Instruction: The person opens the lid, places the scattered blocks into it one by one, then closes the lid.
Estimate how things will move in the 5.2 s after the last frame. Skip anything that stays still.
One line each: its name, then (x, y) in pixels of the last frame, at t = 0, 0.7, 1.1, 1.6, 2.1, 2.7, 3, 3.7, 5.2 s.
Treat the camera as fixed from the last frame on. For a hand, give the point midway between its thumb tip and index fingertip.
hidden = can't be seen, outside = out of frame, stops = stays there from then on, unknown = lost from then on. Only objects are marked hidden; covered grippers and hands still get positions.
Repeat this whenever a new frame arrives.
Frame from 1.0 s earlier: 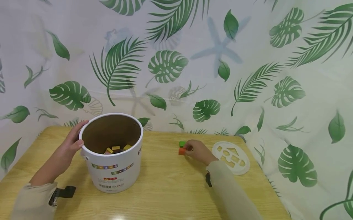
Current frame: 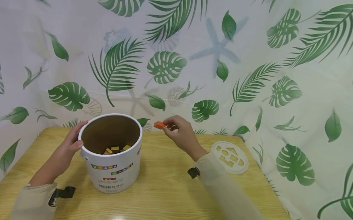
orange block: (159, 125) (125, 125) (113, 131) (105, 134) (107, 140) hidden hidden hidden hidden
right hand: (170, 125) (141, 125) (128, 129) (121, 132) (122, 136) (122, 135) (122, 134) (126, 129) (188, 142)

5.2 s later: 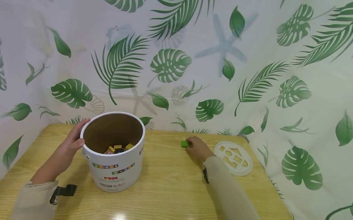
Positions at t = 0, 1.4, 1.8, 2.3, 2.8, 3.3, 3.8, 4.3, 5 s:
green block: (185, 144) (177, 130) (165, 124) (136, 125) (110, 134) (102, 136) hidden hidden hidden
right hand: (191, 142) (184, 129) (173, 124) (148, 125) (126, 132) (118, 134) (119, 135) (128, 139) (195, 139)

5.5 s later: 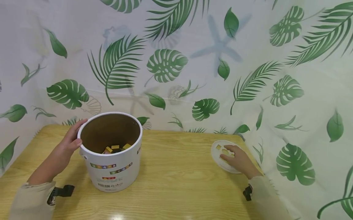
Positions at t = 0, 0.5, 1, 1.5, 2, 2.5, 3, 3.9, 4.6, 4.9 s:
white lid with shape cutouts: (229, 156) (229, 156) (211, 151) (188, 151) (189, 152) (188, 151) (191, 154) (178, 124) (140, 95) (120, 103)
left hand: (99, 127) (99, 127) (99, 127) (100, 127) (100, 126) (100, 126) (100, 127) (100, 127) (98, 107) (99, 106)
right hand: (223, 147) (231, 155) (213, 155) (194, 153) (212, 150) (210, 153) (212, 148) (200, 127) (173, 107) (159, 113)

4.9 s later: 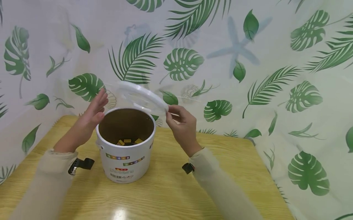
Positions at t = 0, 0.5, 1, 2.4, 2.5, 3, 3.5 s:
white lid with shape cutouts: (142, 99) (126, 118) (126, 125) (126, 126) (125, 126) (126, 126) (145, 125)
white toy bucket: (126, 147) (126, 147) (126, 147) (126, 147) (126, 147) (126, 147) (143, 146)
left hand: (118, 100) (111, 111) (117, 120) (121, 124) (118, 125) (117, 127) (136, 124)
right hand: (173, 111) (158, 130) (159, 134) (157, 124) (157, 124) (159, 126) (176, 125)

